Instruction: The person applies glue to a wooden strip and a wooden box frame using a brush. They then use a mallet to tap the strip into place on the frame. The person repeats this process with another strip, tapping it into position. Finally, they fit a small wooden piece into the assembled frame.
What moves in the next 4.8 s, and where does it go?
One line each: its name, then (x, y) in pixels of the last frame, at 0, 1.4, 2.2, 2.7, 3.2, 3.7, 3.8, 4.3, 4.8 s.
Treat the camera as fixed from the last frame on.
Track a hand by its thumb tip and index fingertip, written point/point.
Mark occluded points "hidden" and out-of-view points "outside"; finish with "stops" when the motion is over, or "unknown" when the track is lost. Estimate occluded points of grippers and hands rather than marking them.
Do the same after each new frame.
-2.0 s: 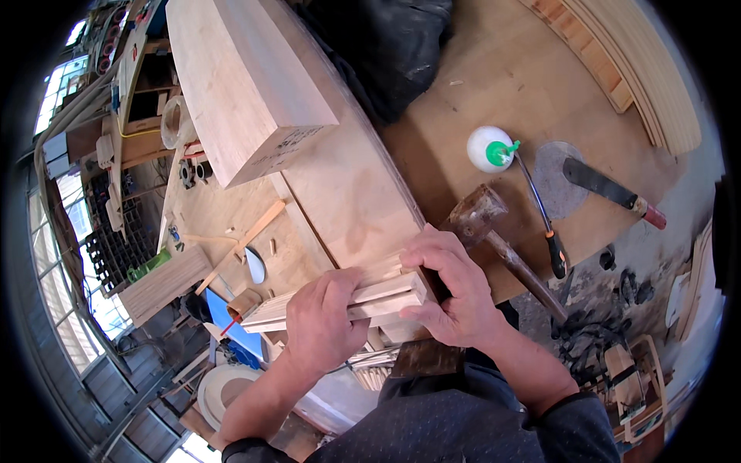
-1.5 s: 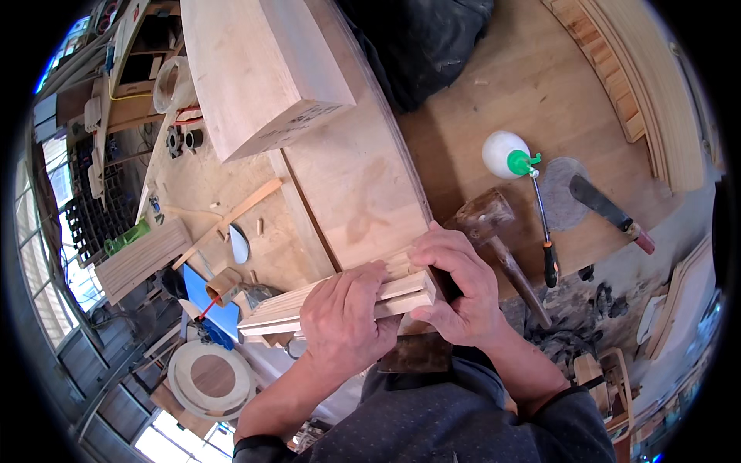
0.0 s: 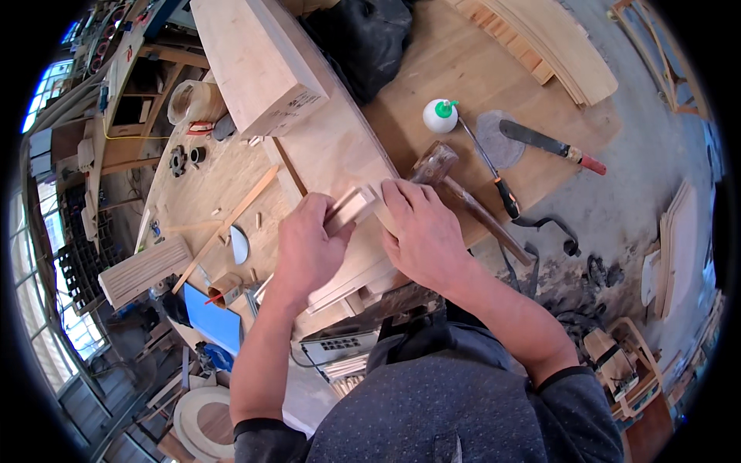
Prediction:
grooved wooden frame assembly: (347, 257) (368, 248) (377, 253) (381, 238) (383, 245) stops
wooden mallet: (459, 193) (465, 198) (494, 211) (517, 135) (520, 142) stops
left hand: (348, 228)/(331, 213) (374, 220)/(357, 208) (383, 224)/(363, 213) (380, 200)/(354, 192) (386, 192)/(364, 180) stops
right hand: (387, 230)/(388, 186) (476, 229)/(483, 217) (501, 254)/(493, 233) (509, 171)/(528, 145) (434, 188)/(438, 174) stops

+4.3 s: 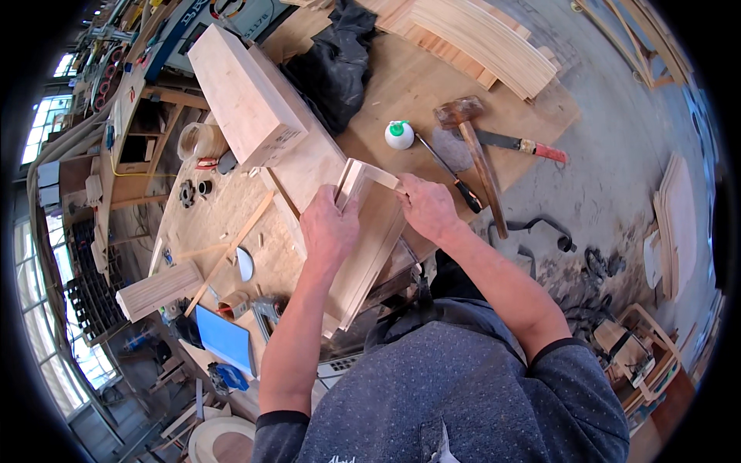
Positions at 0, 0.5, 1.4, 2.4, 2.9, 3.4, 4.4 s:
left hand: (354, 199)/(336, 196) (355, 201)/(337, 194) (356, 203)/(338, 198) (355, 203)/(339, 199) (383, 222)/(373, 207) (397, 243)/(391, 215) (405, 240)/(397, 215)
right hand: (400, 195)/(402, 185) (400, 194)/(400, 181) (401, 196)/(401, 182) (401, 195)/(400, 181) (430, 224)/(425, 200) (441, 247)/(436, 207) (443, 245)/(437, 206)

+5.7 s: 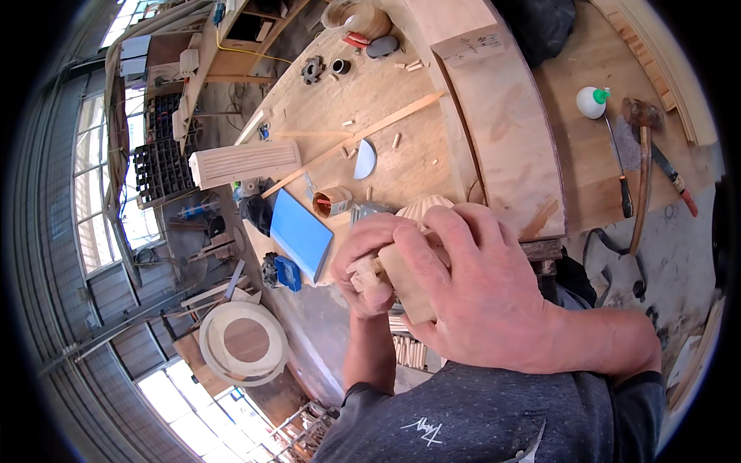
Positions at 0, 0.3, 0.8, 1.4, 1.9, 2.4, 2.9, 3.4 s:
grooved wooden frame assembly: (399, 266) (378, 270) (365, 269) (485, 193) (523, 203) stops
left hand: (387, 294)/(392, 232) (358, 297)/(368, 240) (339, 300)/(355, 250) (520, 163)/(490, 149) (555, 189)/(561, 158) (548, 186)/(558, 156) stops
right hand: (426, 308)/(408, 229) (399, 308)/(380, 237) (394, 312)/(372, 246) (501, 225)/(512, 142) (572, 205)/(572, 148) (565, 187)/(564, 143) (565, 189)/(568, 145) (574, 180)/(577, 142)

